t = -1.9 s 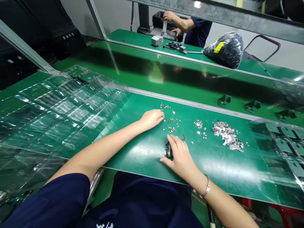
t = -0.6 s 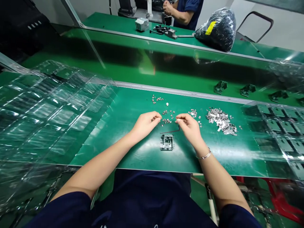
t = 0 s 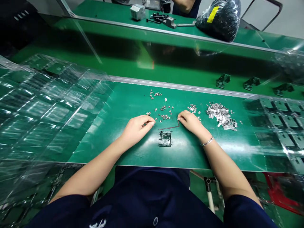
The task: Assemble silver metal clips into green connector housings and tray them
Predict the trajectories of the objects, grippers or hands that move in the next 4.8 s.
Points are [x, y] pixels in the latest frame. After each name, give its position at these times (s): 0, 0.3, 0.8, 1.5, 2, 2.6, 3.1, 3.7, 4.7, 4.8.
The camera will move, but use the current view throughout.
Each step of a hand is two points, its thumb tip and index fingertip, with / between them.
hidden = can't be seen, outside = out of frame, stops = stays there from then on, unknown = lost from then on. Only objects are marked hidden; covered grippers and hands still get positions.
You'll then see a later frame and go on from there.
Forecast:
green connector housing: [165, 139] [165, 139] [165, 139] [165, 139] [165, 140] [159, 148] [161, 148] [160, 145] stops
left hand: [153, 122]/[154, 125] [161, 145]/[168, 140] [164, 162]/[166, 163] [165, 161]/[165, 162] [165, 146]/[167, 131] [159, 153]/[163, 140] [160, 153]/[165, 140] [163, 141]/[167, 136] [160, 141]/[162, 138] [160, 140]/[162, 139]
right hand: [180, 118]/[178, 120] [169, 138]/[170, 142] [164, 160]/[166, 161] [167, 159]/[168, 160] [176, 138]/[176, 140] [168, 146]/[167, 148] [168, 144]/[167, 146] [167, 142]/[166, 145] [167, 139]/[163, 139] [166, 139]/[162, 140]

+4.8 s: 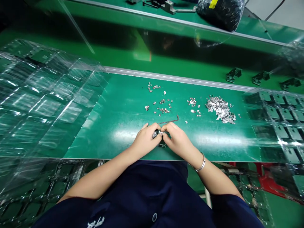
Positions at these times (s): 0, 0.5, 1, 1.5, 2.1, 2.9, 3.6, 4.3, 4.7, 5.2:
green connector housing: [159, 136] [160, 138] [162, 138] [163, 140] [159, 136] [161, 140] [158, 139] [151, 135] stops
black hex key: [170, 121] [170, 121] [170, 121] [170, 121] [170, 121] [170, 121] [170, 121] [160, 129] stops
left hand: [159, 134]/[161, 132] [154, 131]/[156, 123] [157, 131]/[161, 130] [174, 140]/[171, 140] [160, 145]/[163, 125] [160, 144]/[165, 133] [157, 133]/[160, 128] [150, 140]/[149, 125] stops
right hand: [166, 133]/[162, 133] [184, 123]/[181, 123] [186, 123]/[183, 123] [174, 140]/[173, 141] [169, 137]/[170, 140] [168, 134]/[165, 132] [167, 131]/[166, 134] [162, 130]/[161, 131] [161, 132]/[161, 134] [161, 135]/[161, 138]

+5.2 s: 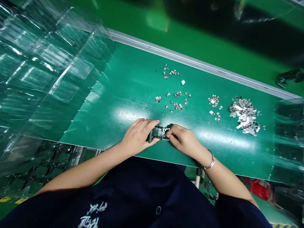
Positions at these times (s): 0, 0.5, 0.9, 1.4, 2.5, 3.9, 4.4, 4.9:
green connector housing: [159, 133] [157, 133] [160, 134] [161, 133] [161, 136] hidden hidden [274, 69]
black hex key: [168, 130] [187, 127] stops
left hand: [157, 136]/[159, 122] [156, 138]/[154, 128] [159, 141]/[162, 121] [158, 140]/[161, 121] [159, 129]/[166, 125] [77, 110]/[89, 112] outside outside
right hand: [169, 134]/[168, 137] [168, 133]/[168, 131] [171, 146]/[167, 142] [240, 126]/[235, 126] [165, 129]/[164, 131] unknown

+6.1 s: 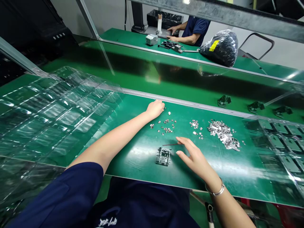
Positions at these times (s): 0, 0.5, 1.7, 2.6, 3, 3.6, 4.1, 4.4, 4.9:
green connector housing: [163, 156] [163, 156] [163, 156] [158, 158] [159, 159] [160, 154] [161, 151] stops
left hand: [162, 109]/[162, 110] [157, 108]/[159, 111] [167, 146]/[165, 148] [159, 164]/[163, 149] [159, 166]/[164, 151] [161, 152]/[165, 147] [161, 151]/[164, 144] [162, 154]/[163, 144] [162, 152]/[166, 147]
right hand: [178, 151]/[175, 139] [178, 150]/[174, 140] [166, 146]/[167, 148] [166, 155]/[165, 157] [166, 154]/[166, 157] [166, 153]/[165, 154] [165, 148]/[163, 150] [166, 149]/[164, 148] [169, 149]/[165, 147]

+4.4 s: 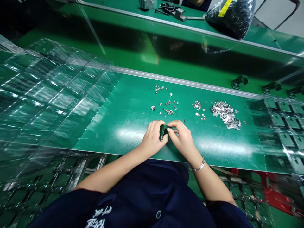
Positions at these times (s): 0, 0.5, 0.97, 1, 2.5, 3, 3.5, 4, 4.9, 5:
green connector housing: [164, 132] [166, 133] [167, 133] [167, 133] [168, 139] [164, 138] [160, 142] [157, 134] [158, 127] [158, 127]
black hex key: [184, 122] [184, 122] [184, 122] [184, 122] [184, 122] [184, 122] [184, 122] [169, 125] [166, 126] [166, 127]
left hand: [165, 135]/[166, 125] [165, 132]/[168, 128] [163, 129]/[164, 123] [161, 129]/[162, 122] [166, 143]/[170, 133] [166, 144]/[169, 134] [160, 133]/[159, 137] [156, 142]/[156, 127] [154, 136]/[155, 118] [154, 136]/[155, 118]
right hand: [170, 129]/[167, 128] [172, 129]/[168, 128] [185, 123]/[181, 123] [190, 121]/[187, 122] [175, 136]/[174, 139] [171, 135]/[169, 135] [165, 133]/[164, 136] [171, 126]/[170, 126] [168, 129]/[166, 131] [169, 129]/[167, 131]

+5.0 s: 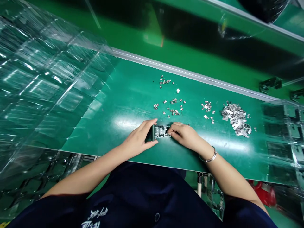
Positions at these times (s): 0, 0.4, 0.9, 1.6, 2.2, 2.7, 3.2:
green connector housing: [160, 132] [161, 131] [160, 132] [162, 138] [168, 147] [162, 139] [162, 139]
black hex key: [169, 130] [169, 130] [189, 116] stops
left hand: [155, 139]/[158, 120] [155, 140]/[158, 120] [158, 145]/[158, 124] [159, 144]/[162, 126] [165, 144]/[165, 145] [160, 134]/[167, 130] [160, 134]/[167, 130]
right hand: [172, 133]/[170, 135] [172, 132]/[171, 135] [165, 137]/[165, 137] [226, 122]/[224, 123] [169, 142]/[168, 142] [166, 133]/[165, 135] [167, 133]/[166, 135]

